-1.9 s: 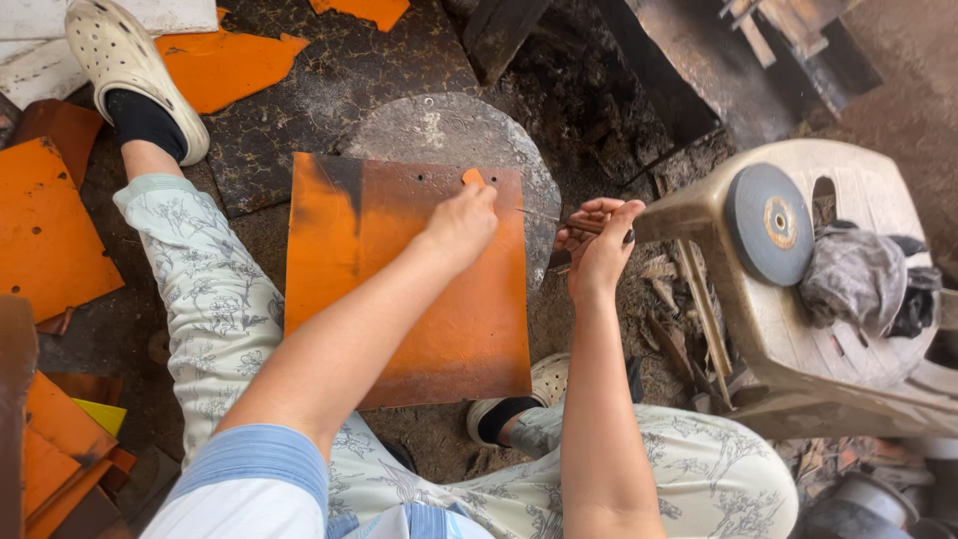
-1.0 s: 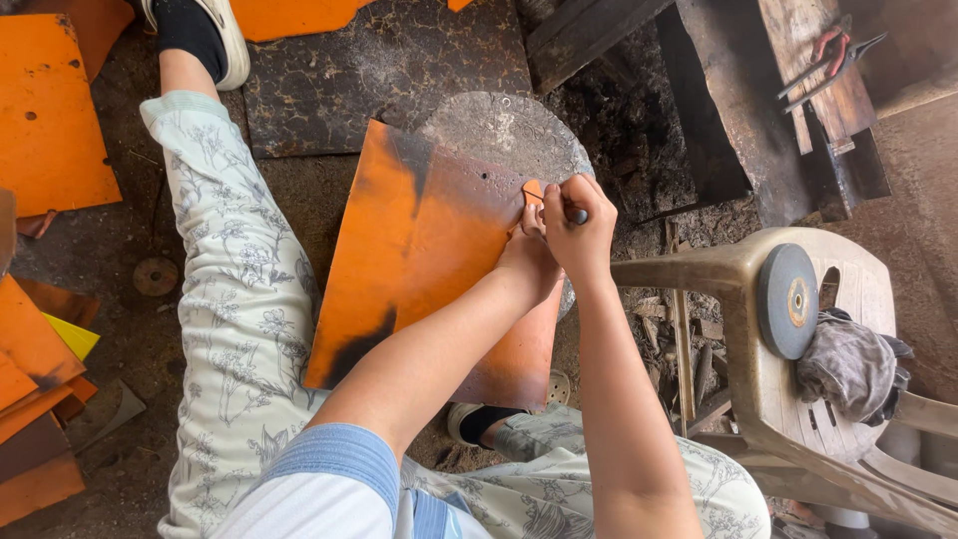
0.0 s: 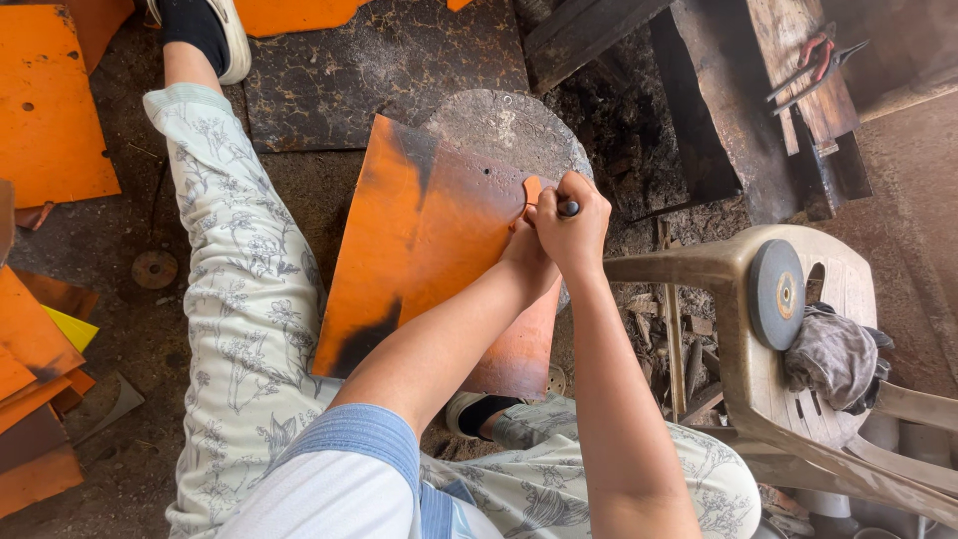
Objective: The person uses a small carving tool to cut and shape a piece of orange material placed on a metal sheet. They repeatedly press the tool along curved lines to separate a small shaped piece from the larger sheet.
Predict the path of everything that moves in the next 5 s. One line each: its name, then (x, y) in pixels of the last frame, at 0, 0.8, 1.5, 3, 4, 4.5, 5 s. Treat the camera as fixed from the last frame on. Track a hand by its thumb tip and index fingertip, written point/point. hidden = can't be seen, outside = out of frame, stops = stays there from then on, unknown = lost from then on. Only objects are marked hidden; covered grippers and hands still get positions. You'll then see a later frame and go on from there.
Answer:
small curved orange piece: (531, 198) (531, 198) (531, 198) (531, 198) (531, 205) (592, 226) (608, 203)
thin metal carving tool with dark handle: (554, 207) (541, 218) (595, 196) (599, 171) (582, 227) (627, 239) (628, 231)
left hand: (548, 258)/(550, 233) (558, 261)/(567, 228) (539, 250)/(540, 231) (550, 257)/(545, 230) (483, 228)/(481, 199) (438, 219)/(430, 192) (429, 218)/(422, 192)
right hand: (550, 190)/(566, 203) (538, 198)/(549, 216) (585, 187)/(593, 196) (594, 154)/(604, 171) (534, 227)/(565, 224) (601, 229)/(609, 234) (614, 214)/(624, 216)

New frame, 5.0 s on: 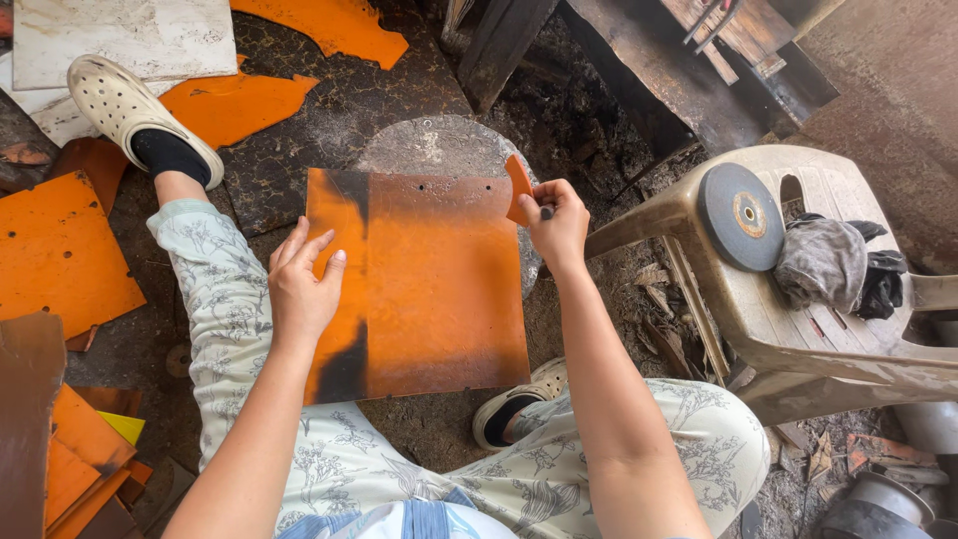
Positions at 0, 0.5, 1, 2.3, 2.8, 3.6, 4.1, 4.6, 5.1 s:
small curved orange piece: (519, 189) (508, 214) (503, 218) (503, 218) (503, 218) (500, 213) stops
thin metal carving tool with dark handle: (543, 208) (538, 208) (544, 222) (623, 208) (596, 190) (550, 188) (557, 179) (545, 200) (552, 195)
left hand: (341, 255)/(329, 235) (372, 251)/(364, 231) (371, 260)/(364, 240) (318, 265)/(298, 239) (445, 241)/(443, 215) (492, 251)/(480, 233) (483, 233)/(478, 225) (486, 188)/(492, 188) (488, 228)/(487, 212)
right hand: (522, 197)/(535, 195) (523, 209)/(520, 214) (516, 221)/(524, 216) (623, 182)/(626, 168) (586, 178)/(584, 178) (510, 220)/(529, 202) (522, 209)/(533, 200) (516, 232)/(528, 219) (511, 231)/(530, 219)

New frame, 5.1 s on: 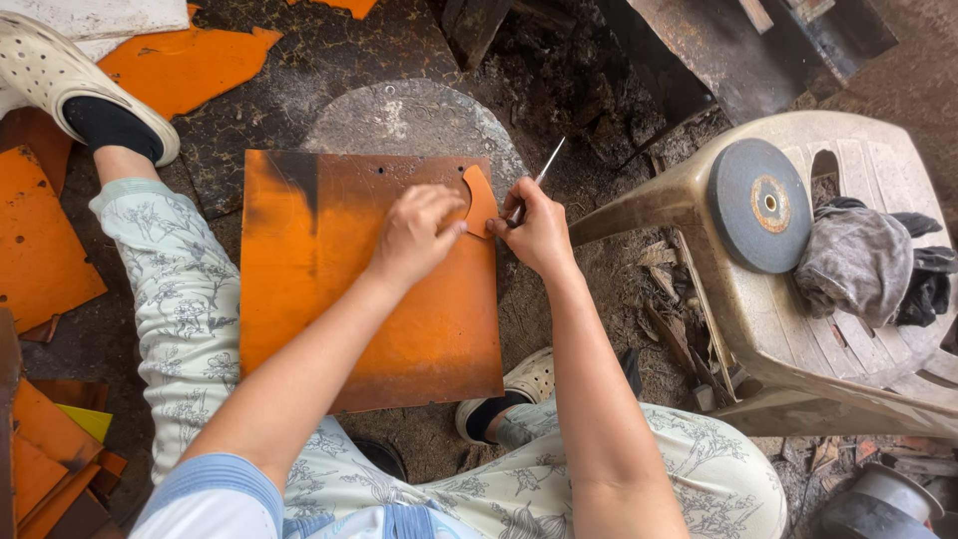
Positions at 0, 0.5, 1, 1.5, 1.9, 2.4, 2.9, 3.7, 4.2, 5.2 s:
thin metal carving tool with dark handle: (536, 181) (543, 185) (541, 185) (541, 185) (544, 186) (572, 180) (531, 173) (508, 156) (522, 205) (527, 192)
left hand: (460, 222)/(459, 204) (457, 236)/(455, 211) (453, 243)/(450, 226) (453, 241)/(450, 228) (449, 236)/(444, 212) (479, 219)/(480, 178) (473, 236)/(473, 189) (468, 234)/(470, 186) (467, 235)/(466, 195) (470, 235)/(470, 188)
right hand: (489, 224)/(511, 209) (497, 221)/(518, 211) (504, 218)/(519, 207) (501, 219)/(518, 206) (505, 218)/(521, 207) (571, 156)/(558, 159) (532, 156)/(533, 175) (506, 138)/(516, 154) (523, 185)/(527, 207) (516, 173)/(521, 187)

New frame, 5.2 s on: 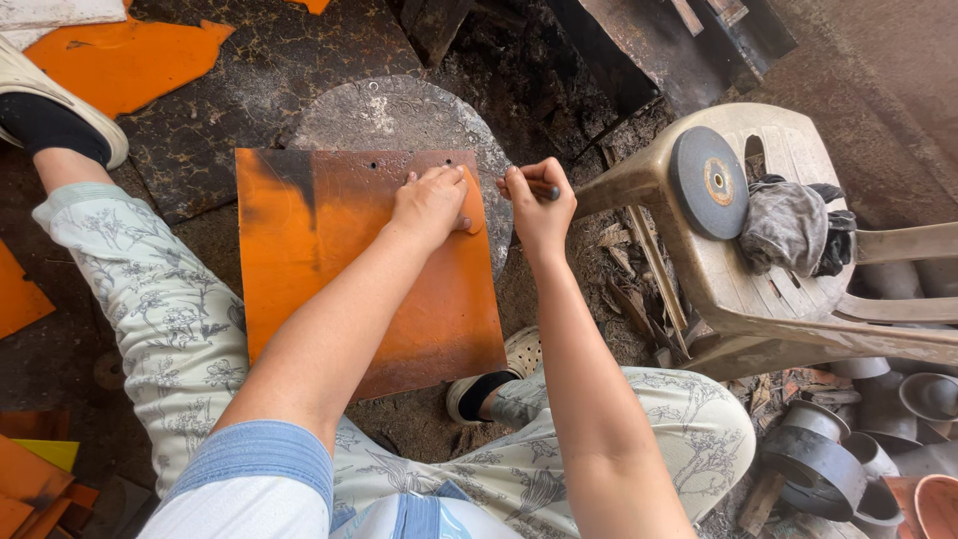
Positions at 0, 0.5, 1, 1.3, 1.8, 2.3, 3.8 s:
thin metal carving tool with dark handle: (524, 184) (511, 174) (528, 244) (529, 250) (523, 246) (519, 246) (490, 262)
right hand: (513, 168)/(518, 180) (503, 157)/(511, 172) (520, 221)/(523, 235) (522, 231)/(525, 244) (517, 226)/(519, 241) (517, 228)/(519, 244) (481, 242)/(483, 258)

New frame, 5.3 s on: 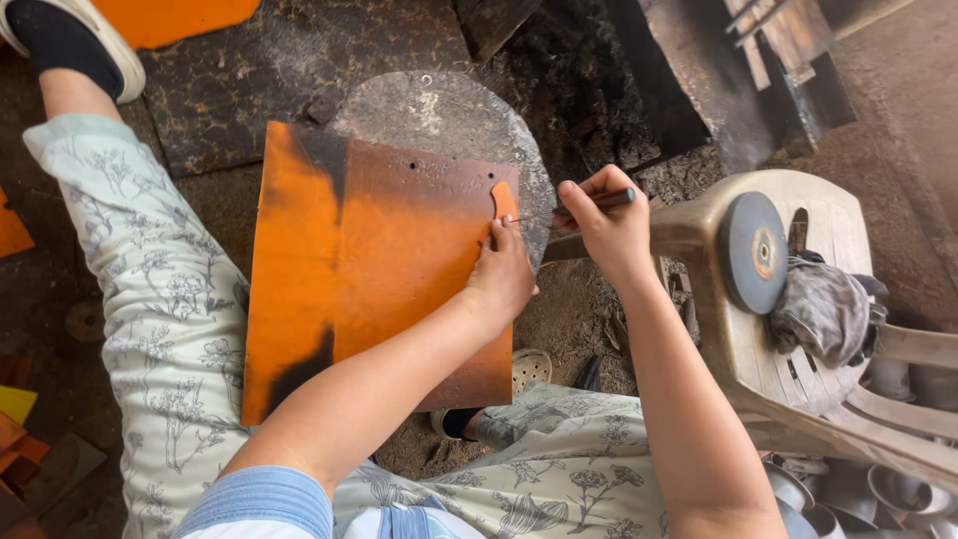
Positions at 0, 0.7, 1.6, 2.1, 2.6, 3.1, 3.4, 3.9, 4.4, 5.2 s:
square orange sheet with dark scorch marks: (383, 275) (383, 275) (383, 275) (383, 275) (383, 275) (383, 275) (413, 277) (472, 226) (482, 207) (487, 218)
small curved orange piece: (504, 207) (504, 207) (504, 207) (504, 207) (504, 207) (496, 211) (491, 225) (359, 160) (352, 121) (398, 183)
thin metal carving tool with dark handle: (573, 208) (530, 197) (551, 157) (542, 156) (738, 139) (551, 316) (539, 362) (561, 317) (561, 290) (566, 309)
left hand: (529, 287)/(512, 237) (515, 272)/(515, 239) (511, 266)/(516, 235) (510, 265)/(512, 243) (540, 253)/(529, 231) (526, 224)/(515, 163) (519, 230)/(507, 178) (361, 186)/(354, 172) (357, 173)/(346, 157) (421, 228)/(399, 204)
right hand: (566, 184)/(579, 200) (517, 181)/(532, 193) (540, 137)/(554, 151) (531, 139)/(549, 154) (750, 109)/(741, 127) (532, 317)/(535, 338) (514, 349)/(507, 352) (546, 310)/(539, 312) (550, 291)/(566, 293) (554, 303)/(573, 292)

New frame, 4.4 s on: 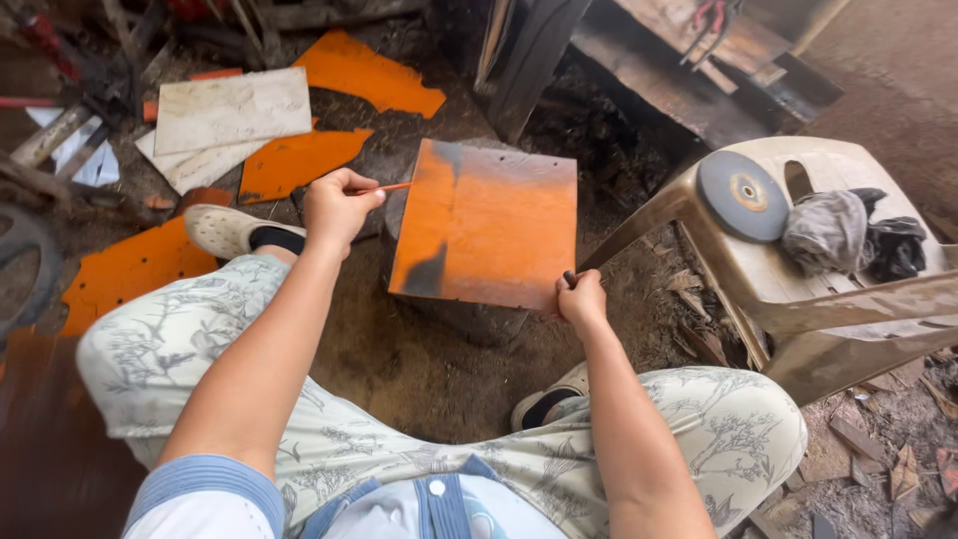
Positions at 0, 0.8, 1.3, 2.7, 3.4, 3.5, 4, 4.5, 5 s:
square orange sheet with dark scorch marks: (486, 226) (494, 241) (494, 246) (494, 238) (497, 242) stops
small curved orange piece: (385, 187) (427, 222) (423, 210) (418, 212) (422, 209) (422, 207) (423, 210) (420, 212) (407, 197)
thin metal carving tool with dark handle: (570, 280) (578, 295) (571, 293) (572, 285) (575, 287) (577, 285) (632, 232) (501, 184) (450, 166)
left hand: (380, 201)/(373, 194) (438, 242)/(421, 230) (425, 214)/(409, 194) (435, 231)/(408, 192) (425, 224)/(400, 183) (426, 224)/(401, 186) (414, 209)/(408, 192) (414, 218)/(407, 185) (416, 227)/(411, 196)
right hand: (559, 281)/(578, 283) (566, 290)/(582, 280) (564, 292)/(582, 287) (564, 286)/(582, 282) (566, 288)/(585, 284) (566, 289)/(586, 284) (610, 213)/(626, 213) (491, 180)/(494, 179) (441, 161)/(446, 168)

